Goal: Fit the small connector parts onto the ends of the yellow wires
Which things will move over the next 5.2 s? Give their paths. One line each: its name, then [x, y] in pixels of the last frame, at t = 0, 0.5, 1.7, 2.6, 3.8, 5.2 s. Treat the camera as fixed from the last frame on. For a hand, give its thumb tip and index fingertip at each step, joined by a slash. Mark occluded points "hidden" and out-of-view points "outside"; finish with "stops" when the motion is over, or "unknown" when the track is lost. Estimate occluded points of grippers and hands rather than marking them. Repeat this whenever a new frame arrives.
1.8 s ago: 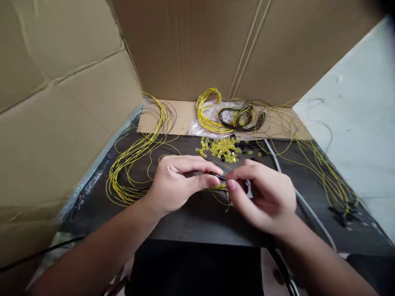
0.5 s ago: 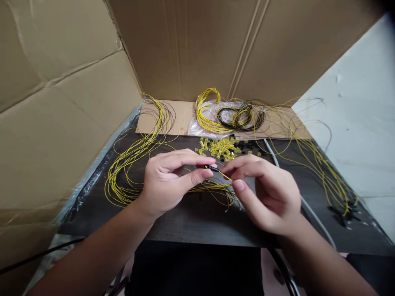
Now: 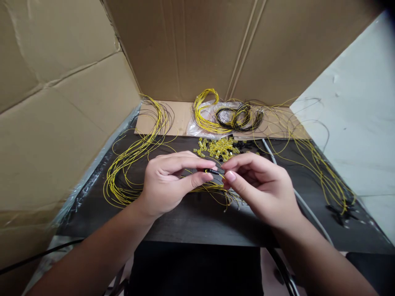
small black connector: [212, 171] [215, 174] [217, 175] [221, 170] [221, 172] [217, 175]
thin yellow and black wire pair: [221, 175] [224, 175] [225, 175] [229, 169] [230, 170] [223, 177]
left hand: [213, 180]/[217, 167] [215, 183]/[219, 170] [216, 183]/[220, 172] [222, 180]/[222, 168] [224, 183]/[222, 172] [217, 183]/[218, 173]
right hand: [226, 177]/[224, 169] [229, 178]/[231, 180] [231, 178]/[233, 179] [233, 169]/[234, 173] [231, 172]/[233, 173] [225, 177]/[226, 184]

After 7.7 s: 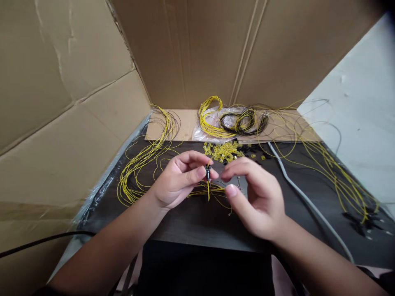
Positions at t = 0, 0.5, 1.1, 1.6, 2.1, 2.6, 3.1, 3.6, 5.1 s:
small black connector: [208, 172] [207, 171] [209, 173] [215, 175] [219, 176] [219, 179] [219, 182] [217, 183] hidden
thin yellow and black wire pair: [209, 190] [214, 184] [219, 181] [224, 178] [227, 177] [228, 181] [228, 184] [226, 187] [221, 177]
left hand: [206, 172]/[208, 164] [207, 172]/[202, 164] [207, 176]/[204, 168] [212, 183]/[211, 175] [215, 187]/[211, 180] [217, 190]/[209, 185] [217, 192]/[209, 187] [214, 191]/[209, 184] [217, 185]/[217, 175]
right hand: [225, 192]/[222, 181] [219, 196]/[220, 199] [225, 181]/[223, 182] [229, 181]/[230, 183] [231, 180]/[232, 180] [230, 187]/[232, 185] [228, 190]/[231, 189] [229, 193]/[232, 190] [228, 184]/[229, 182]

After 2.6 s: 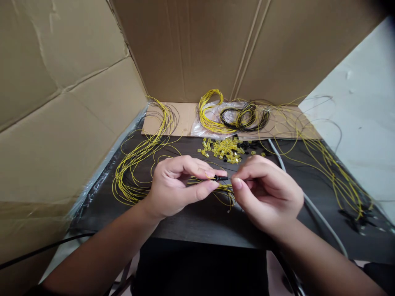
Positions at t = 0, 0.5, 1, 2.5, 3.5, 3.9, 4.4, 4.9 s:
thin yellow and black wire pair: [230, 179] [229, 182] [228, 186] [222, 175] [220, 173] [221, 173] [221, 174] [221, 168]
left hand: [218, 189]/[210, 184] [218, 191]/[211, 186] [215, 189]/[211, 183] [218, 184]/[218, 173] [219, 179]/[221, 173] [215, 177]/[219, 173] [215, 177]/[218, 176] [213, 178]/[218, 179]
right hand: [232, 185]/[234, 184] [229, 189]/[233, 188] [230, 192]/[234, 189] [229, 182]/[231, 180] [229, 179]/[223, 176] [229, 179]/[227, 179] [226, 181]/[223, 176] [225, 180]/[223, 179]

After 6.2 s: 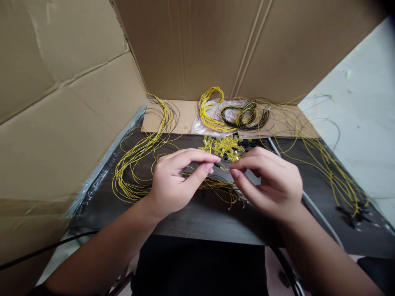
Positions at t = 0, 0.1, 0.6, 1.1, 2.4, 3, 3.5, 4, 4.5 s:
small black connector: [217, 164] [218, 166] [217, 167] [220, 170] [223, 173] [224, 173] [222, 172] [222, 178] [224, 182]
thin yellow and black wire pair: [225, 169] [226, 170] [226, 173] [217, 158] [217, 168] [218, 169] [219, 164] [226, 175] [227, 171]
left hand: [211, 168]/[218, 161] [213, 170]/[219, 162] [215, 170]/[201, 155] [219, 175]/[210, 151] [219, 181]/[217, 171] [220, 182]/[216, 173] [221, 179]/[215, 170] [224, 185]/[220, 154] [224, 186]/[219, 158]
right hand: [234, 173]/[231, 170] [235, 175]/[232, 173] [234, 176]/[231, 176] [233, 176]/[230, 176] [234, 182]/[234, 173] [234, 181]/[232, 177] [231, 177]/[229, 174] [227, 180]/[227, 179] [228, 178]/[230, 179]

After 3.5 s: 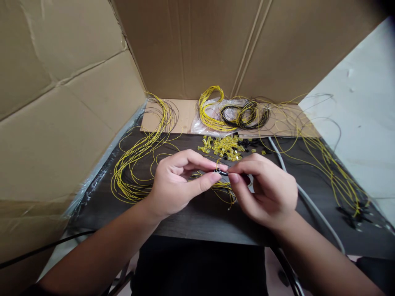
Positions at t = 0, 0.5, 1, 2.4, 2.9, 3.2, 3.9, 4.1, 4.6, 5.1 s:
small black connector: [222, 173] [222, 179] [224, 183] [222, 182] [222, 182] [222, 183] [221, 184] [219, 184] hidden hidden
thin yellow and black wire pair: [218, 164] [226, 176] [226, 172] [227, 172] [221, 172] [224, 171] [224, 171] [225, 171] [221, 169] [221, 166]
left hand: [220, 180]/[215, 170] [224, 186]/[219, 154] [223, 187]/[219, 159] [225, 180]/[216, 176] [221, 177]/[217, 174] [220, 173]/[215, 171] [223, 177]/[216, 173] [224, 176]/[216, 174] [223, 176]/[214, 170] [218, 168]/[214, 167]
right hand: [231, 178]/[229, 175] [227, 180]/[226, 180] [228, 178]/[230, 180] [239, 180]/[235, 157] [225, 178]/[224, 175] [228, 179]/[230, 176] [229, 176]/[229, 173] [228, 175]/[228, 174] [226, 182]/[220, 164] [231, 172]/[229, 167]

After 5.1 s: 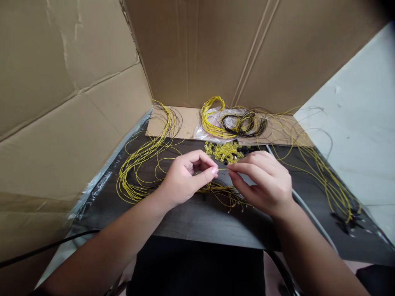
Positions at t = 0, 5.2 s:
thin yellow and black wire pair: [223, 169] [213, 164]
left hand: [220, 171]/[217, 170] [205, 160]/[205, 158]
right hand: [232, 175]/[230, 170] [245, 197]/[215, 179]

